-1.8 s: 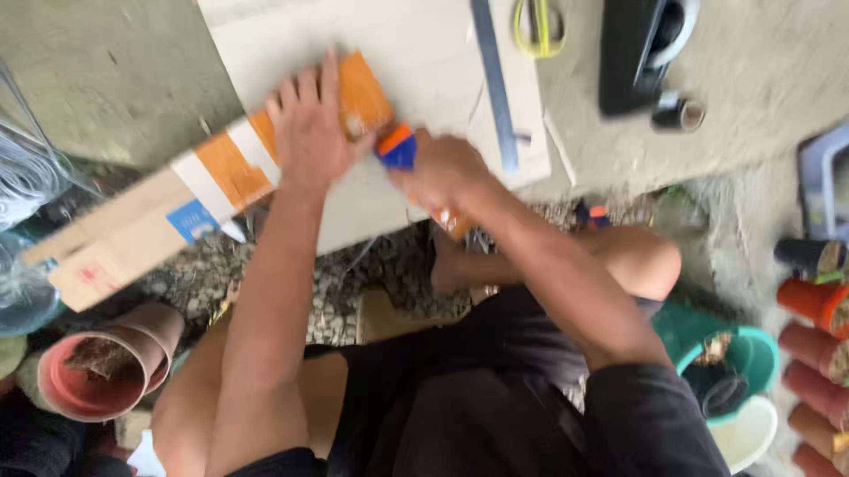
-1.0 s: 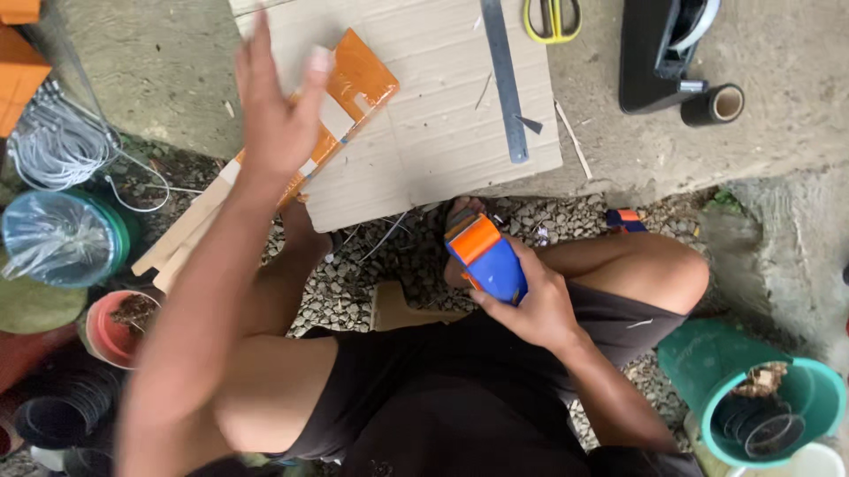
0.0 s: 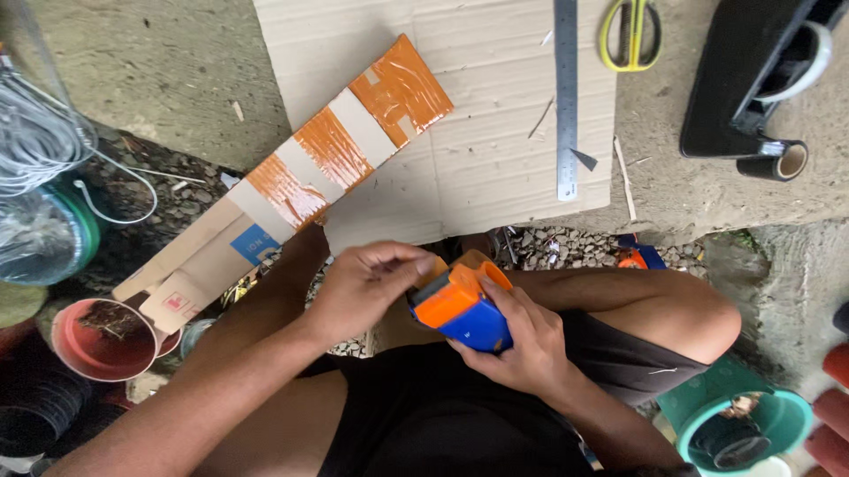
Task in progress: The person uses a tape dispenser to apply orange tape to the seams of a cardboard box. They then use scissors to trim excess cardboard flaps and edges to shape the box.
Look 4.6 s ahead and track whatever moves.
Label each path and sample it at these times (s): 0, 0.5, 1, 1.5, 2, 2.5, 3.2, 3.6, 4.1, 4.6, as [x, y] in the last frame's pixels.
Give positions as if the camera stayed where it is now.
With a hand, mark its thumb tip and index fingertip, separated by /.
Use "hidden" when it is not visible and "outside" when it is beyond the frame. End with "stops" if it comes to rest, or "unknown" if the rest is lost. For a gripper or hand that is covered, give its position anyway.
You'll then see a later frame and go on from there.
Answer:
long cardboard box with orange tape: [292, 188] [292, 188] [292, 188] [292, 188] [285, 213] [294, 205] [262, 201] stops
blue and orange tape dispenser: [464, 307] [443, 279] [440, 261] [401, 171] [402, 166] [397, 167] [395, 164] [432, 223] [430, 215] [425, 205]
left hand: [425, 266]/[434, 261] [400, 251]/[406, 241] [361, 173]/[358, 173] [351, 62]/[336, 58] [366, 55]/[353, 55] [351, 67]/[311, 3] [371, 188]/[348, 76] [378, 183]/[351, 88] [382, 183]/[350, 93] [377, 190]/[352, 86]
right hand: [453, 337]/[488, 278] [432, 308]/[463, 240] [427, 293]/[465, 222] [387, 211]/[429, 145] [389, 202]/[431, 138] [387, 202]/[432, 139] [384, 201]/[424, 140] [424, 257]/[463, 220] [425, 245]/[465, 225] [410, 231]/[451, 206]

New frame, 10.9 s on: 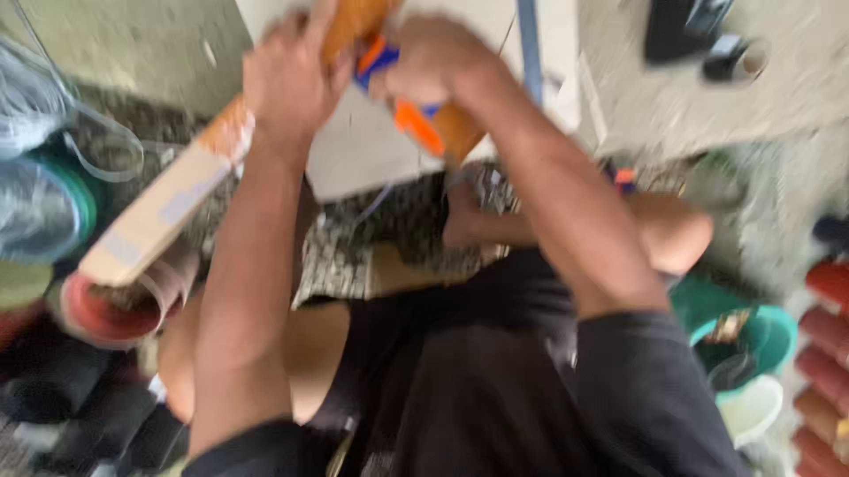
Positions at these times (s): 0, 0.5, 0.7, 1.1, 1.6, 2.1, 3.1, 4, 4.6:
long cardboard box with orange tape: [232, 135] [229, 126] [231, 122] [244, 125] [244, 133] [309, 155] [322, 93] [314, 103] [310, 106]
blue and orange tape dispenser: [414, 103] [420, 107] [402, 98] [446, 191] [501, 261] [518, 230] [474, 208] [400, 46] [400, 47]
left hand: [382, 29]/outside [366, 23]/outside [366, 16]/outside [391, 11]/outside [348, 89]/outside [371, 129]/[342, 50] [434, 178]/[431, 172] outside [387, 99]/outside
right hand: [364, 97]/[377, 58] [371, 101]/[390, 77] [384, 126]/[379, 39] [438, 219]/[449, 148] [494, 288]/[514, 228] [509, 256]/[542, 199] [461, 235]/[494, 169] [393, 85]/[431, 48] [396, 86]/[429, 34]

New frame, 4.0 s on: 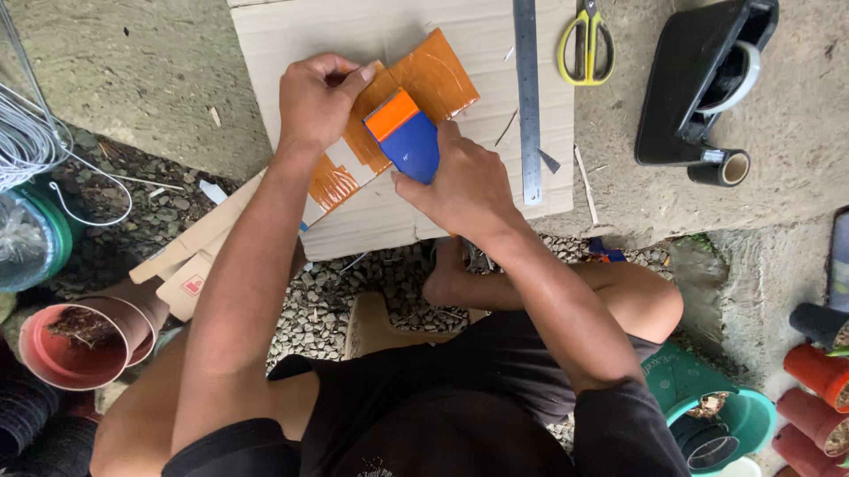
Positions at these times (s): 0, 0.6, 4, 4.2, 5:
long cardboard box with orange tape: [316, 192] [311, 193] [265, 187] [257, 181] [292, 220]
blue and orange tape dispenser: [407, 139] [407, 140] [424, 207] [421, 213] [487, 211]
left hand: [391, 43]/[379, 50] [390, 186]/[375, 47] [401, 150]/[334, 46] [405, 141]/[324, 13] [281, 172]/[333, 126]
right hand: [398, 176]/[438, 143] [400, 177]/[437, 130] [392, 210]/[415, 144] [355, 195]/[384, 167] [445, 217]/[478, 158]

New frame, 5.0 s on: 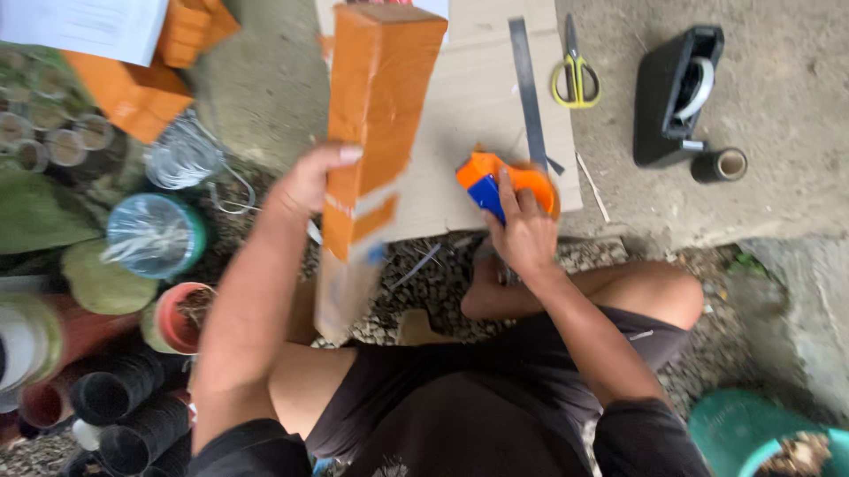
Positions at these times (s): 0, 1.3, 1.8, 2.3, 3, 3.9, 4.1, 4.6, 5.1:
long cardboard box with orange tape: [365, 186] [401, 289] [518, 167] [285, 240] [423, 385] [361, 320] [347, 317] [262, 374] [273, 361]
blue and orange tape dispenser: [507, 188] hidden hidden [500, 150] stops
left hand: [361, 142]/[396, 132] [406, 286]/[377, 200] [440, 348]/[453, 357] [444, 290]/[433, 259] [401, 326]/[374, 268] [405, 369]/[368, 337] [405, 381]/[375, 347] [392, 447]/[368, 377] [390, 458]/[373, 401]
right hand: [480, 210]/[502, 159] [441, 237]/[489, 95] [477, 307]/[460, 269] [416, 306]/[426, 248] [433, 390]/[397, 327] [411, 362]/[422, 316] [408, 364]/[409, 314] [361, 417]/[356, 357] [373, 394]/[342, 348]

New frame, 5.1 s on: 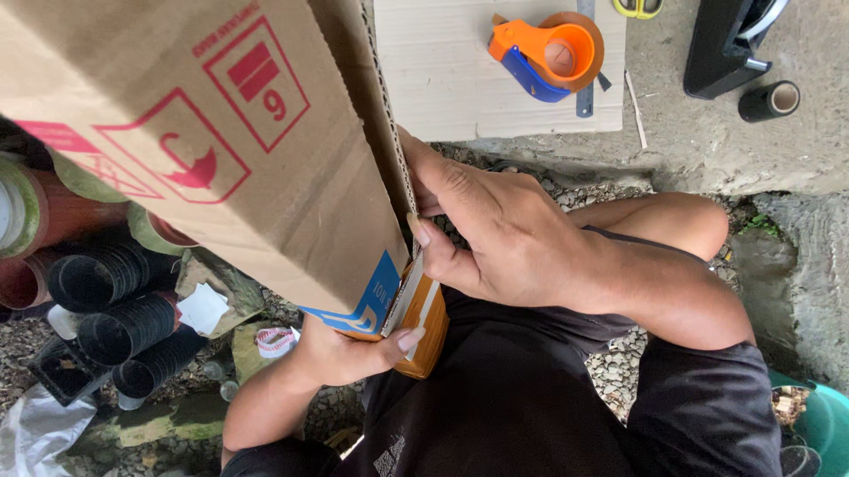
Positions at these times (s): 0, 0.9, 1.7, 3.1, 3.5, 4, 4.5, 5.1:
long cardboard box with orange tape: [299, 186] [299, 156] [284, 112] [246, 91] [246, 95] [237, 78] [262, 93] [389, 172]
yellow-handled scissors: [638, 5] [638, 5] [638, 5] outside [610, 60] [525, 133] [544, 57] [553, 181]
left hand: [407, 336]/[395, 274] [407, 292]/[391, 230] [379, 224]/[363, 188] [394, 192]/[370, 152] [387, 205]/[369, 96] [371, 195]/[371, 91] [401, 131]/[387, 30] [432, 193]/[420, 133]
right hand: [419, 227]/[408, 131] [407, 172]/[392, 95] [646, 53]/[647, 41] outside [580, 99]/[579, 81] [486, 176]/[498, 152] [467, 118]/[494, 68] [473, 192]/[523, 150]

